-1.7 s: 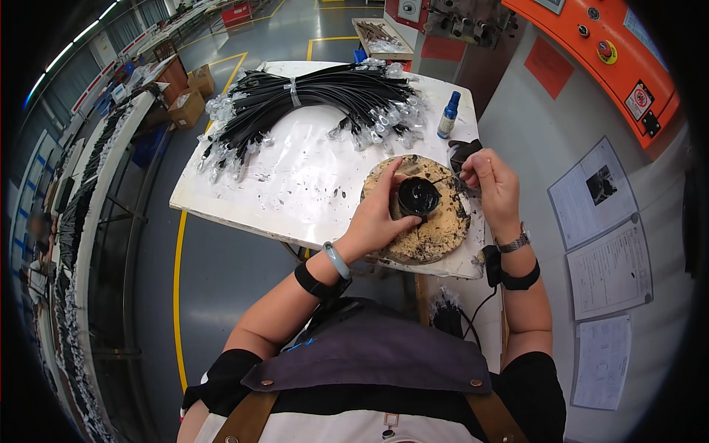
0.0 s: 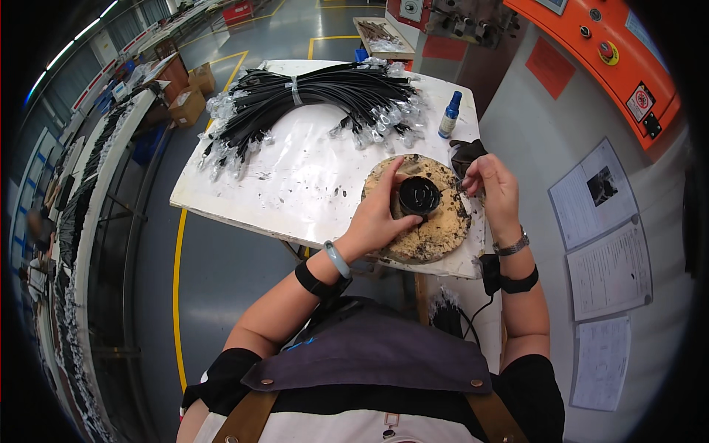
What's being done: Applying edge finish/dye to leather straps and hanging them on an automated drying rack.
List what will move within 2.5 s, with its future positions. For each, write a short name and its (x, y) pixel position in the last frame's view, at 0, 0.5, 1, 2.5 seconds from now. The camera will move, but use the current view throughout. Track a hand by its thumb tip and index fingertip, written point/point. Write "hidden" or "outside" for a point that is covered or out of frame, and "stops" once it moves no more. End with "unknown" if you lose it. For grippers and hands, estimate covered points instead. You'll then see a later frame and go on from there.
dark stained rag: (466, 153) (466, 153) (466, 153) (486, 140)
right hand: (484, 158)/(470, 174) (484, 155)/(472, 167) (469, 157)/(460, 169) (502, 131)/(495, 120)

